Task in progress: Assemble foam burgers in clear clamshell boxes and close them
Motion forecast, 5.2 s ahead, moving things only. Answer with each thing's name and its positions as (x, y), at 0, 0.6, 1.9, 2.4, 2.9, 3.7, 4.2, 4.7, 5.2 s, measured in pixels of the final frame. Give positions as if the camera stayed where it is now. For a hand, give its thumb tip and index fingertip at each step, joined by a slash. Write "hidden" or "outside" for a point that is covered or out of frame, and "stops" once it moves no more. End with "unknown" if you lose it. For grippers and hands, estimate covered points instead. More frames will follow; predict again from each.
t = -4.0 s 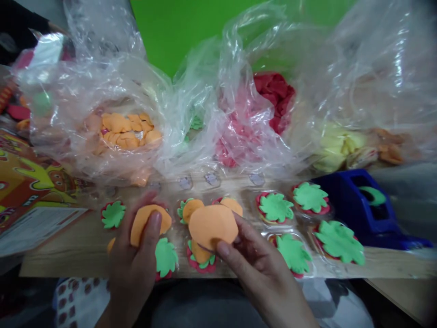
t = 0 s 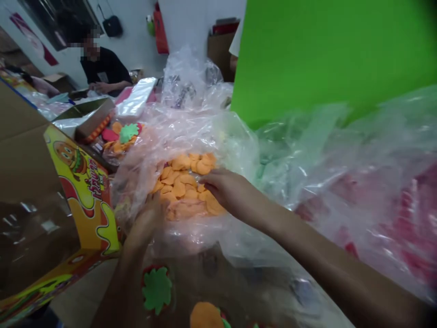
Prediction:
orange foam bun slice: hidden hidden hidden hidden hidden (242, 182) (301, 239) hidden hidden
bunch of orange foam bun slices: hidden hidden hidden hidden hidden (190, 204) (216, 225) hidden hidden
left hand: (165, 202)/(164, 200) (171, 195)/(174, 201) (179, 158)/(175, 153) unknown
right hand: (208, 186)/(202, 191) (191, 199)/(193, 196) unknown

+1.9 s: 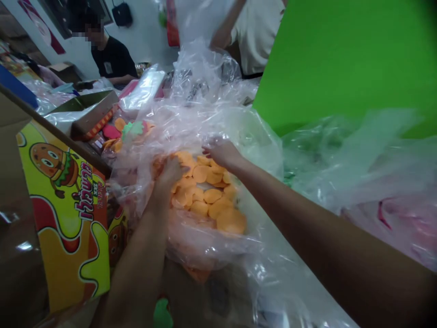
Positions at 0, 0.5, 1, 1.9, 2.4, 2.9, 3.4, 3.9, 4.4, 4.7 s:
orange foam bun slice: hidden hidden hidden (327, 260) hidden hidden hidden hidden hidden outside
bunch of orange foam bun slices: hidden hidden hidden (215, 270) (265, 324) hidden hidden hidden hidden hidden

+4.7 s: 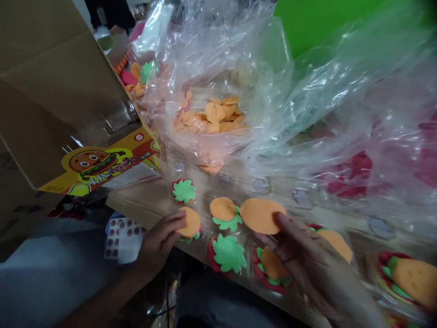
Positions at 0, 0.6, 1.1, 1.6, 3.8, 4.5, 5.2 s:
orange foam bun slice: (263, 216) (226, 254) (227, 270) (227, 256) hidden (227, 249) (227, 249)
orange foam bun slice: (188, 221) (183, 194) (188, 195) stops
orange foam bun slice: hidden hidden hidden hidden (258, 90) outside outside
orange foam bun slice: hidden hidden hidden hidden (237, 79) (365, 230) hidden
left hand: (179, 228)/(186, 223) (181, 208)/(185, 198) (223, 264)/(219, 251) (225, 253)/(226, 239) (234, 72)/(238, 82) (391, 228)/(358, 225) unknown
right hand: (272, 217)/(270, 216) (241, 265)/(238, 245) (235, 269)/(234, 258) (235, 261)/(233, 241) (267, 71)/(252, 75) unknown

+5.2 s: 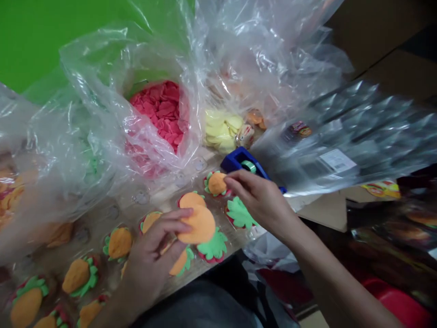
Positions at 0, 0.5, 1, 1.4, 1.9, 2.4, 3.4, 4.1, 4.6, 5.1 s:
orange foam bun slice: (197, 224) (213, 245) hidden hidden hidden hidden hidden hidden hidden hidden
left hand: (182, 234)/(189, 229) (198, 254)/(215, 254) outside (55, 175)/(57, 175) (55, 166)/(55, 163) outside outside (81, 166)/(83, 167) unknown
right hand: (221, 183)/(219, 189) (221, 243)/(216, 242) unknown

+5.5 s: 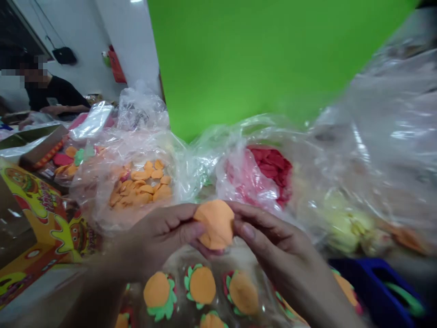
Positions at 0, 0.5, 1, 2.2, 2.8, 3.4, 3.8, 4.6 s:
orange foam bun slice: (215, 224) (313, 321) hidden hidden hidden hidden hidden hidden
left hand: (207, 229)/(226, 235) (267, 285)/(298, 299) (176, 214)/(175, 204) (153, 238)/(154, 244) (158, 281)/(171, 293) (159, 254)/(164, 231) outside/(407, 320) outside

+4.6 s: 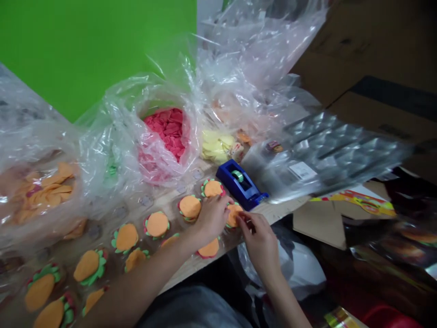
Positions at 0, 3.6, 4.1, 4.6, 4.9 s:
orange foam bun slice: (234, 215) (222, 216) (222, 216) hidden hidden
right hand: (237, 216)/(236, 214) outside (118, 212)/(121, 203) (130, 228)/(126, 215) (121, 243)/(110, 233)

